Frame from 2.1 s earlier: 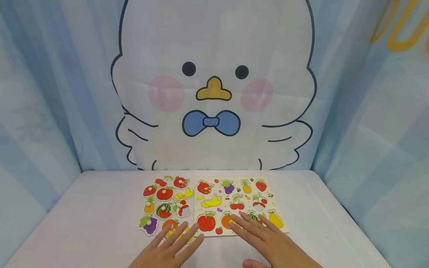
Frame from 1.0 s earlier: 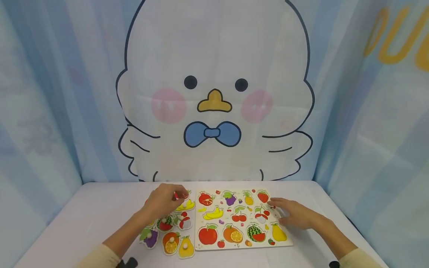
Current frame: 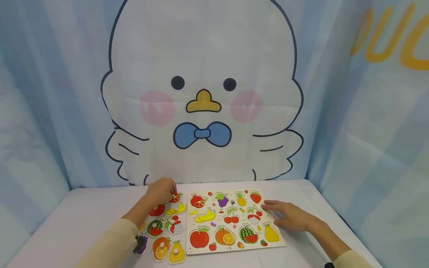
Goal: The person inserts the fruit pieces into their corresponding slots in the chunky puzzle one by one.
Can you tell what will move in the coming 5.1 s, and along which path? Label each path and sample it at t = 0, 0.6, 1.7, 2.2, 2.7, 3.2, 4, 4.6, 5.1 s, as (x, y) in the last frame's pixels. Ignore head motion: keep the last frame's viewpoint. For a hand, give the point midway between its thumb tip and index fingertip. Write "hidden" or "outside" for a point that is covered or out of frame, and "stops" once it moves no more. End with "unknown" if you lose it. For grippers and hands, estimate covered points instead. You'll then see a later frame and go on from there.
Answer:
red pomegranate puzzle piece: (175, 197) (176, 196) (197, 202) stops
left hand: (177, 195) (178, 194) (199, 198) (201, 200) (202, 201) (198, 200) (163, 222) (143, 240) (143, 241)

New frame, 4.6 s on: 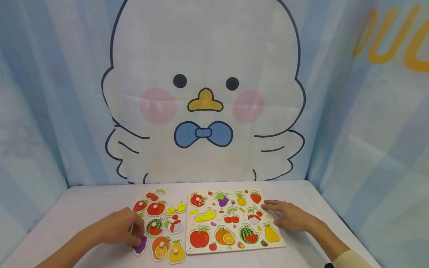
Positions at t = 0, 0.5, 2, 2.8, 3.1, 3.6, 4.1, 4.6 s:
purple grapes puzzle piece: (139, 244) (140, 244) (161, 225) (194, 207) (205, 204) (214, 201) (220, 201) (222, 200)
left hand: (143, 240) (143, 241) (168, 222) (199, 206) (209, 202) (218, 198) (222, 199) (225, 199)

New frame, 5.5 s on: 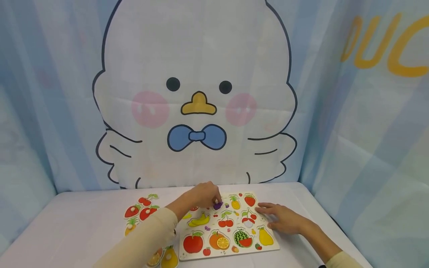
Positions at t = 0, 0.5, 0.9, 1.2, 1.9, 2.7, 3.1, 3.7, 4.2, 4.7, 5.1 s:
yellow pineapple puzzle piece: (131, 227) (131, 227) (131, 227) (131, 227) (131, 227) (128, 232) (126, 231) (138, 219) (163, 213) (183, 210) (191, 207)
left hand: (219, 205) (216, 204) (201, 208) (184, 215) (138, 224) (134, 226) (133, 226) (144, 216) (167, 211) (187, 208) (194, 205)

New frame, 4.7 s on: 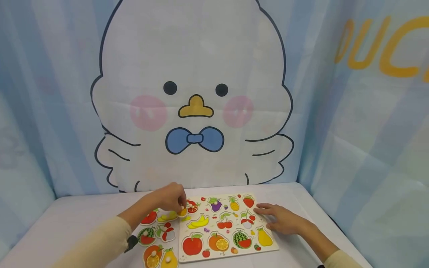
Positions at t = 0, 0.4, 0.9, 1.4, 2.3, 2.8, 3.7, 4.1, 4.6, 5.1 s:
yellow pineapple puzzle piece: (182, 211) (190, 208) (200, 206) (212, 204) (229, 203) (234, 204) stops
left hand: (186, 210) (193, 207) (204, 204) (215, 202) (232, 201) (236, 201) (237, 206) (235, 206) (232, 207) (210, 210)

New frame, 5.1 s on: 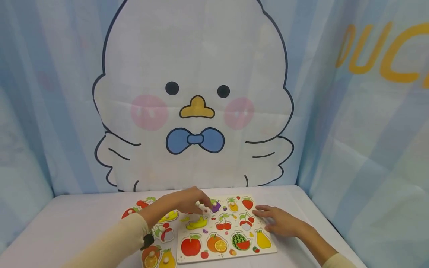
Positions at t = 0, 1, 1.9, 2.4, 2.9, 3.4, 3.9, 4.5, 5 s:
red strawberry puzzle piece: (128, 213) (128, 213) (129, 214) (129, 212) (140, 208) (161, 204) (181, 200) (198, 201) (213, 201)
left hand: (209, 211) (165, 210) (135, 212) (135, 210) (146, 206) (166, 202) (185, 199) (202, 200) (216, 200)

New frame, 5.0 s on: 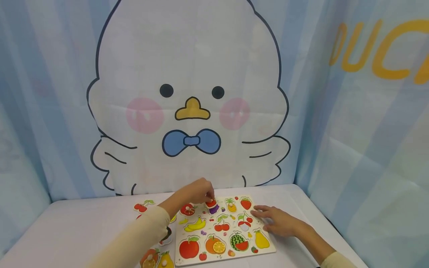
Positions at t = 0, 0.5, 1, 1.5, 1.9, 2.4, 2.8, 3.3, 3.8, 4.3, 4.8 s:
red strawberry puzzle piece: (210, 203) (226, 201) (237, 202) (244, 204) stops
left hand: (214, 201) (229, 200) (240, 200) (245, 202) (247, 201) (248, 202) (247, 203) (247, 204) (242, 208) (223, 214) (197, 219)

